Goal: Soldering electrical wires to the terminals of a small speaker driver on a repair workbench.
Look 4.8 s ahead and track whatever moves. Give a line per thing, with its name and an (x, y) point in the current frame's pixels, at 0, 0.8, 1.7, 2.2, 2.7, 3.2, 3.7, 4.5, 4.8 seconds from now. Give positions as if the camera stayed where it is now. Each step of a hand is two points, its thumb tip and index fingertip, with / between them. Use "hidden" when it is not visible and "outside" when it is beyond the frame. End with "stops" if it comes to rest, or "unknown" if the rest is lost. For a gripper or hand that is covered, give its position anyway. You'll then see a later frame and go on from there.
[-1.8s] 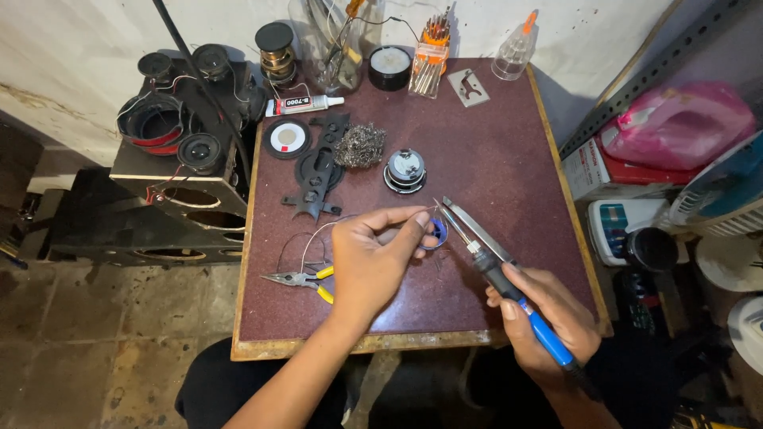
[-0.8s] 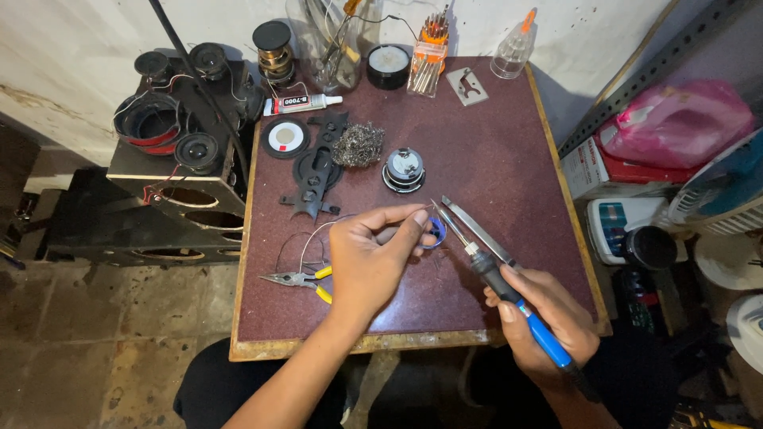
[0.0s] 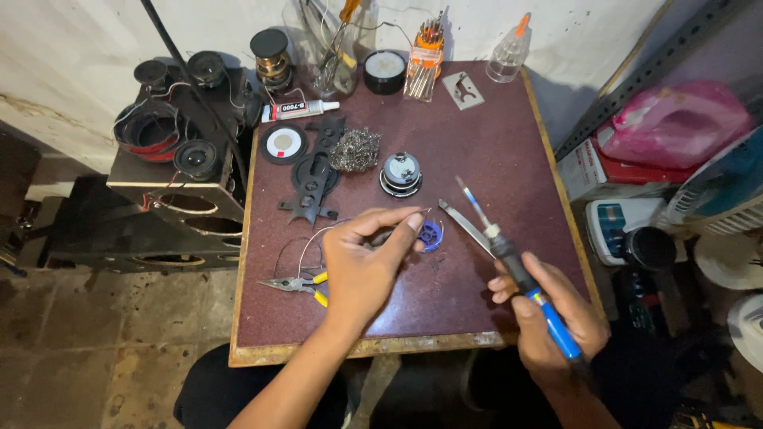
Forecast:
blue-handled soldering iron: (517, 269) (487, 215) (493, 217) (494, 214) (486, 216) stops
short thin electrical wire: (393, 228) (423, 239) (417, 238) (415, 240) (416, 240) (414, 241) (425, 237) (434, 242) (427, 245)
left hand: (416, 218)/(421, 213) (439, 237)/(441, 225) (436, 232)/(437, 224) (433, 236)/(434, 228) (434, 238)/(430, 229) (433, 239)/(436, 233) (434, 239)/(438, 227) (435, 240)/(441, 240) (437, 242)/(444, 243)
right hand: (521, 298)/(527, 256) (453, 239)/(478, 203) (456, 239)/(484, 211) (457, 237)/(485, 210) (448, 240)/(475, 214) (441, 245)/(470, 214) (448, 243)/(477, 208) (450, 246)/(473, 217) (449, 245)/(472, 216)

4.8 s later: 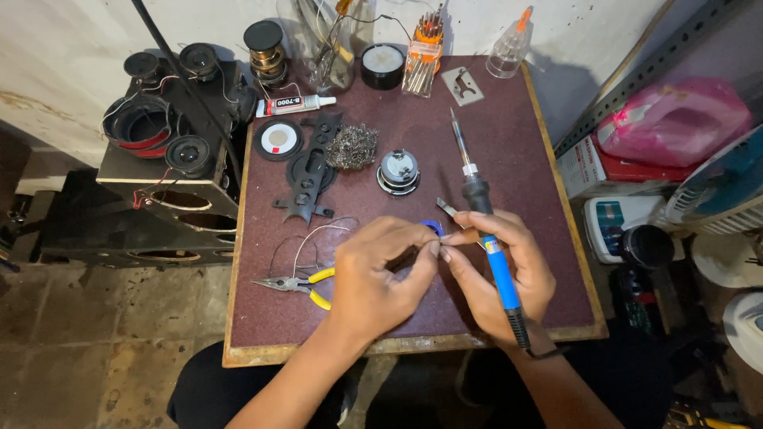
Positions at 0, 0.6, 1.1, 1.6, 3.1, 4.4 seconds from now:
blue-handled soldering iron: (483, 218) (484, 218) (481, 218) (479, 219) (506, 226) (555, 219)
short thin electrical wire: (423, 245) (427, 243) (427, 240) (421, 240) (416, 276) (405, 240)
left hand: (434, 243)/(440, 244) (439, 247)/(444, 237) (433, 240)/(438, 245) (430, 241)/(436, 247) (424, 239)/(433, 234) (403, 203)/(415, 200)
right hand: (445, 245)/(469, 216) (444, 245)/(467, 216) (442, 243)/(464, 214) (443, 243)/(462, 215) (502, 253)/(494, 225) (547, 222)/(542, 202)

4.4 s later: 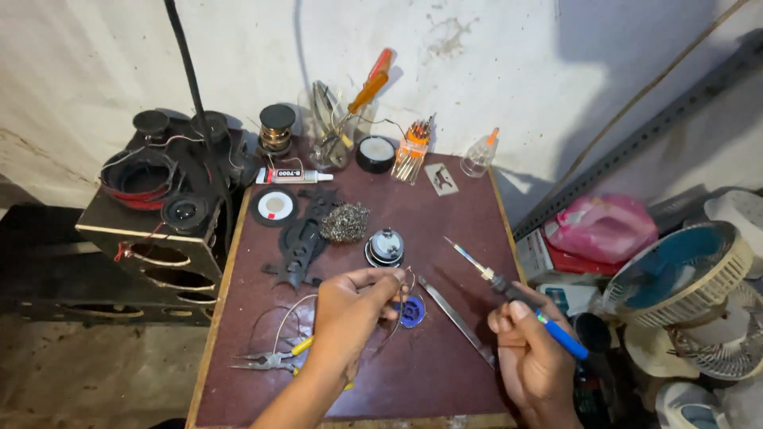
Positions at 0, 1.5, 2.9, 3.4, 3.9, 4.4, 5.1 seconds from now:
blue-handled soldering iron: (525, 302) (486, 333) (501, 333) (515, 317) (498, 336) (491, 336) (496, 331)
short thin electrical wire: (397, 312) (399, 323) (394, 321) (387, 316) (385, 293) stops
right hand: (518, 304)/(512, 285) (480, 342)/(488, 325) (495, 340)/(502, 325) (517, 331)/(518, 308) (496, 349)/(502, 326) (487, 348)/(493, 326) (492, 342)/(502, 323)

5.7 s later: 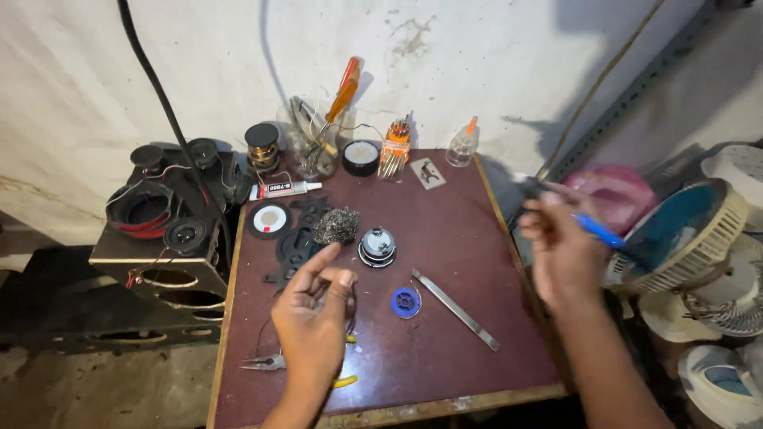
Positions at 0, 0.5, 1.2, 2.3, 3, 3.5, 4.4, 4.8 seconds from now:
blue-handled soldering iron: (563, 209) (470, 186) (456, 195) (466, 198) (468, 201) (464, 192) stops
short thin electrical wire: (353, 304) (353, 309) (354, 314) (363, 315) (364, 323) (363, 322) (376, 336) (380, 350)
left hand: (346, 274)/(334, 246) (347, 275)/(332, 261) (349, 277)/(335, 271) (354, 278)/(339, 270) (357, 281)/(343, 273) (359, 280)/(344, 273) (381, 294)/(365, 272) (392, 313)/(377, 284)
right hand: (545, 200)/(552, 193) (465, 177)/(460, 174) (463, 191)/(462, 186) (475, 195)/(470, 194) (481, 189)/(474, 191) (475, 212)/(482, 196) (456, 235)/(453, 216) (406, 303)/(404, 291)

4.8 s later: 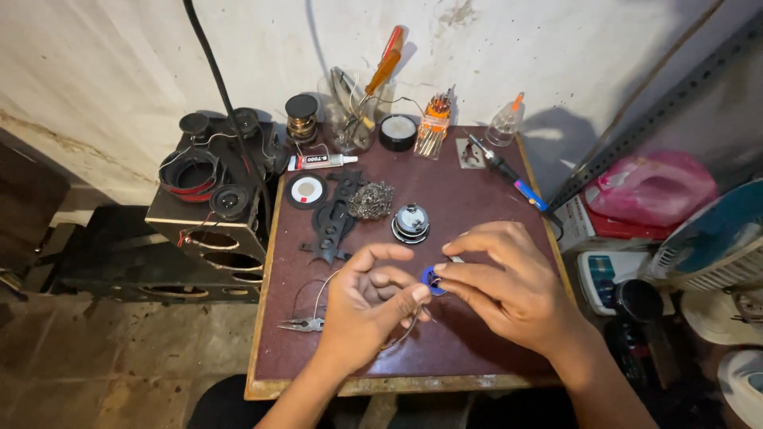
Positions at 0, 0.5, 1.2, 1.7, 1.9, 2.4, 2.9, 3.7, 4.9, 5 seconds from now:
short thin electrical wire: (411, 324) (412, 326) (414, 329) (430, 303) (429, 306) (422, 310) (428, 314) (435, 313) (429, 305) (427, 306)
left hand: (425, 290)/(411, 260) (428, 294)/(413, 264) (431, 301)/(421, 271) (431, 304)/(433, 305) (428, 306)/(427, 305) (423, 311)/(427, 313) (426, 316)/(429, 316) (432, 311)/(432, 311) (428, 306)/(430, 309) (426, 307)/(430, 309)
right hand: (441, 281)/(440, 269) (451, 286)/(453, 270) (450, 289)/(447, 283) (444, 296)/(441, 292) (446, 305)/(442, 308) (458, 310)/(456, 303) (448, 317)/(442, 307) (448, 312)/(444, 318) (454, 306)/(448, 297) (454, 305)/(452, 291)

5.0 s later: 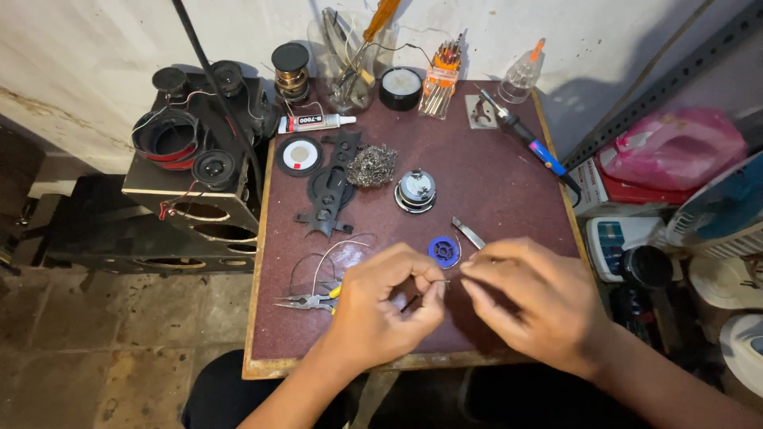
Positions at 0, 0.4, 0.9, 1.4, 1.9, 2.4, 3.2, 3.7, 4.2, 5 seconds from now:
short thin electrical wire: (436, 285) (444, 284) (440, 275) (433, 291) (434, 290) (454, 278) (454, 285) (446, 281) (442, 276) (394, 241)
left hand: (436, 286)/(440, 289) (440, 290)/(442, 294) (438, 281)/(443, 281) (428, 265)/(431, 273) (435, 269)/(435, 264) (446, 281)/(447, 272) (448, 289)/(452, 288) (443, 287)/(444, 286) (438, 279)/(441, 278) (401, 245)/(397, 245)
right hand: (467, 284)/(466, 268) (461, 299)/(458, 284) (455, 276)/(451, 284) (440, 309)/(440, 290) (449, 303)/(450, 294) (465, 285)/(461, 265) (469, 288)/(463, 280) (460, 284)/(454, 280) (457, 282)/(451, 269) (546, 197)/(556, 186)

